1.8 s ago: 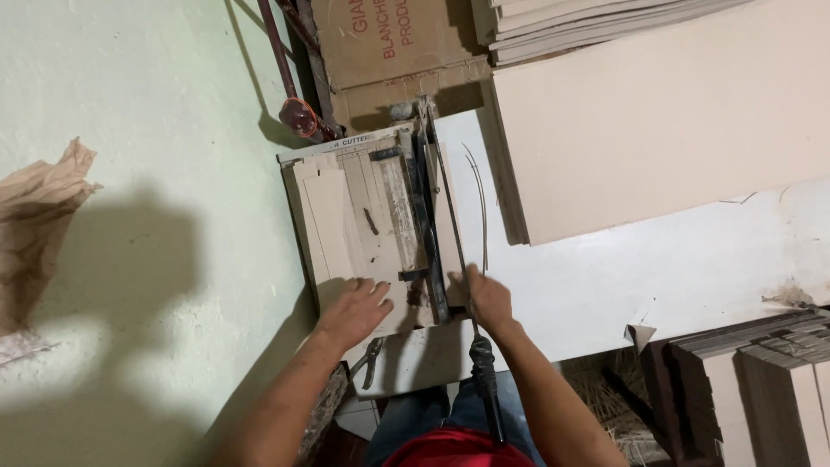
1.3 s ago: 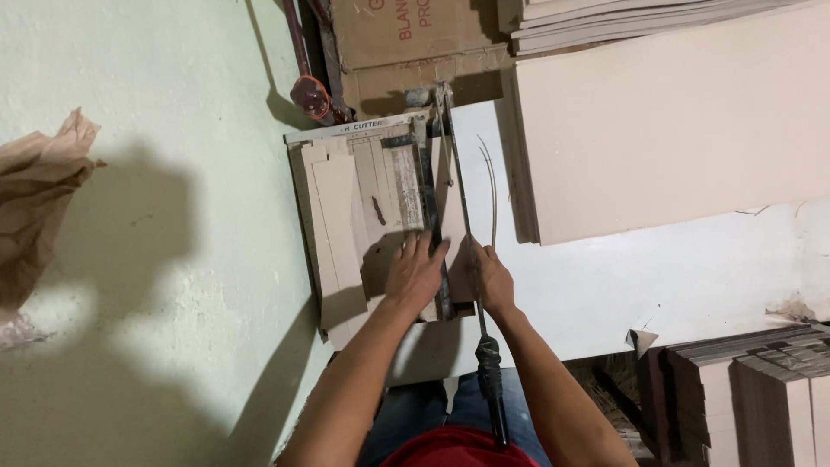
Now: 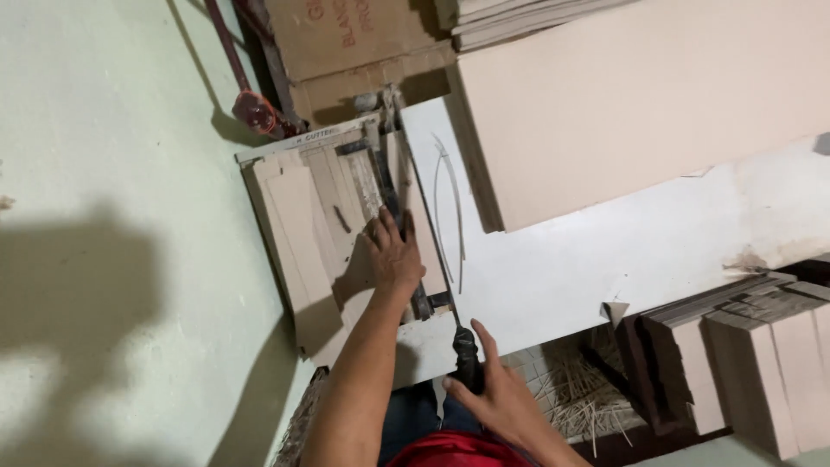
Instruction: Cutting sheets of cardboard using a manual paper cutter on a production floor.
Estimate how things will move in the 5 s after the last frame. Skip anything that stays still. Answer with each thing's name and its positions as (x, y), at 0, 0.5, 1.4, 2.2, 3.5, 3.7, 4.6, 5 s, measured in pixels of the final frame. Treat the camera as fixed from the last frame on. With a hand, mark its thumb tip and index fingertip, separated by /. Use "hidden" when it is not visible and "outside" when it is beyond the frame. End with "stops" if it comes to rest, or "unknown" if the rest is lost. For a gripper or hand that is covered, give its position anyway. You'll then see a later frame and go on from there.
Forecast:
left hand: (424, 271)/(406, 211) (417, 301)/(437, 286) (301, 334)/(296, 330) (275, 215)/(256, 193) (336, 297)/(281, 269) (340, 294)/(285, 265) (530, 219)/(494, 206) (518, 213)/(497, 213)
right hand: (445, 378)/(472, 318) (461, 382)/(464, 324) (521, 363)/(531, 318) (558, 369)/(564, 356) (436, 325)/(440, 294) (518, 273)/(520, 258) (563, 214)/(576, 210) (563, 214)/(579, 211)

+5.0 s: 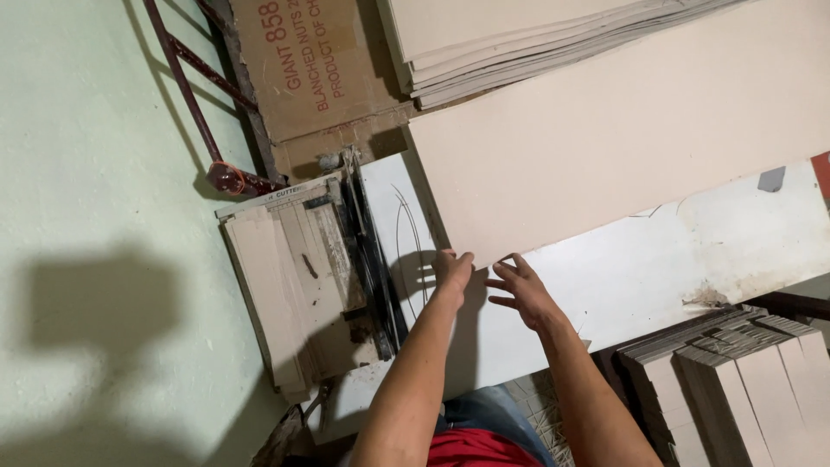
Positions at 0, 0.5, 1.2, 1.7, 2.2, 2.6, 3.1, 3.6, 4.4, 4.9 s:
large beige cardboard sheet: (633, 132) (633, 132) (632, 132) (629, 138) (635, 137) (626, 183) (601, 204) (569, 219) (539, 210) (543, 215)
left hand: (471, 257)/(456, 256) (470, 254)/(456, 250) (476, 253)/(459, 250) (474, 251)/(463, 249) (479, 251)/(485, 251) (338, 309)/(342, 308) (352, 356)/(355, 346) (366, 334)/(364, 320) (381, 309)/(365, 261) (380, 308)/(366, 254)
right hand: (491, 263)/(517, 257) (494, 265)/(517, 258) (497, 258)/(510, 258) (514, 250)/(518, 259) (564, 238)/(563, 258) (520, 303)/(527, 317) (514, 315)/(521, 326) (467, 318)/(465, 331) (448, 325)/(451, 333) (413, 394)/(422, 352)

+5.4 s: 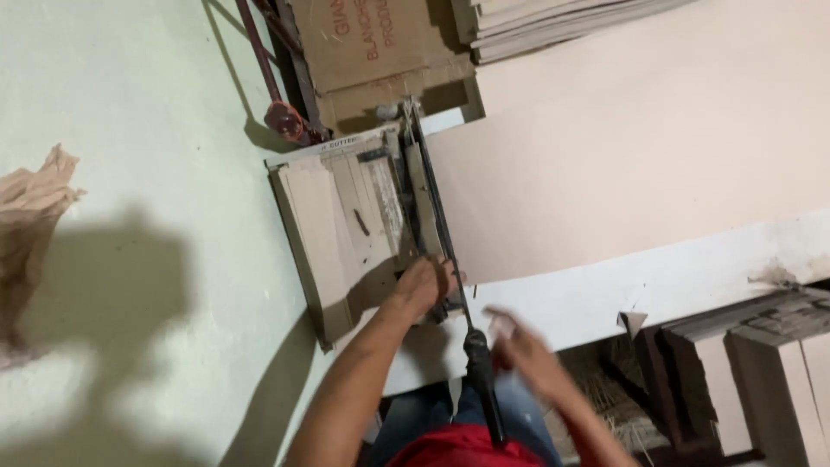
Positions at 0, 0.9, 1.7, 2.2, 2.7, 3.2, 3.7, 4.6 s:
paper cutter blade arm with black handle: (464, 304) (464, 304) (462, 283) (461, 291) (463, 297) stops
narrow cardboard strip: (424, 210) (364, 218) (364, 218) (364, 218) hidden hidden hidden hidden
narrow cardboard strip: hidden hidden (432, 210) (430, 213) (379, 224) (369, 227) stops
left hand: (437, 291)/(451, 281) (433, 262)/(421, 225) (442, 268)/(422, 209) (438, 269)/(426, 209) (424, 304)/(426, 305) (421, 275)/(418, 255) (440, 276)/(424, 215) (426, 302)/(424, 309)
right hand: (497, 324)/(486, 308) (532, 262)/(524, 277) (465, 351)/(474, 311) (462, 356)/(475, 312) (563, 258)/(553, 272) (534, 266)/(532, 277) (448, 359)/(476, 307) (555, 261)/(566, 272)

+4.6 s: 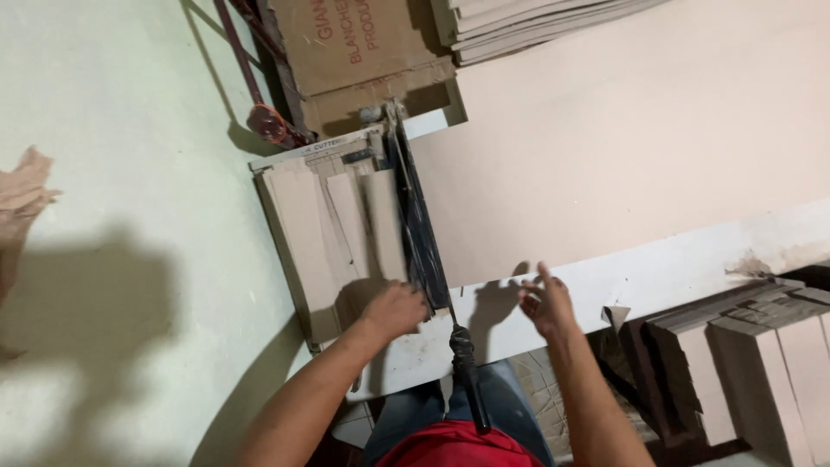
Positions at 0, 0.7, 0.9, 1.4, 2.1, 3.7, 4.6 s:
paper cutter blade arm with black handle: (451, 301) (451, 301) (451, 301) (448, 284) (449, 301) stops
narrow cardboard strip: (385, 231) (348, 229) (348, 229) (348, 229) (348, 229) hidden hidden
narrow cardboard strip: hidden hidden hidden (415, 211) (412, 220) (347, 232) hidden
narrow cardboard strip: hidden hidden hidden hidden hidden (413, 216) (383, 230)
left hand: (413, 307)/(411, 313) (432, 279)/(412, 225) (427, 279)/(410, 223) (428, 279)/(410, 221) (410, 264)/(421, 269) (425, 280)/(411, 222) (417, 315)/(419, 314)
right hand: (539, 263)/(550, 274) (502, 272)/(499, 287) (468, 305)/(472, 302) (453, 353)/(464, 313) (494, 326)/(480, 313) (455, 360)/(462, 317) (539, 279)/(553, 285)

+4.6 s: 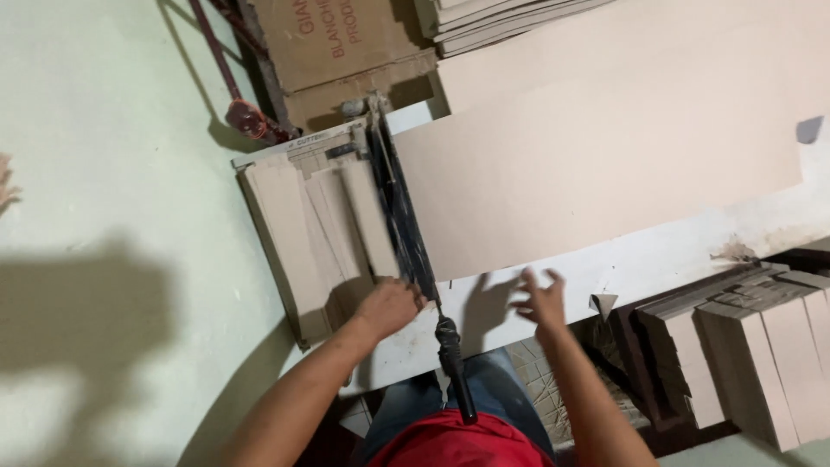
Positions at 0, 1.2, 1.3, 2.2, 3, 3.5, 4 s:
large beige cardboard sheet: (599, 158) (580, 158) (582, 164) (592, 160) (579, 189) (567, 168) (566, 162)
narrow cardboard strip: (371, 223) (338, 221) (338, 221) (338, 221) hidden hidden hidden
narrow cardboard strip: hidden hidden hidden (399, 206) (339, 225) stops
left hand: (407, 307)/(409, 306) (418, 272)/(392, 215) (416, 273)/(397, 214) (426, 276)/(425, 266) (391, 277)/(392, 270) (414, 264)/(397, 221) (416, 273)/(392, 234)
right hand: (526, 268)/(542, 273) (421, 359)/(447, 299) (429, 358)/(447, 305) (455, 332)/(461, 299) (518, 272)/(518, 281) (509, 263)/(506, 270) (421, 361)/(447, 303)

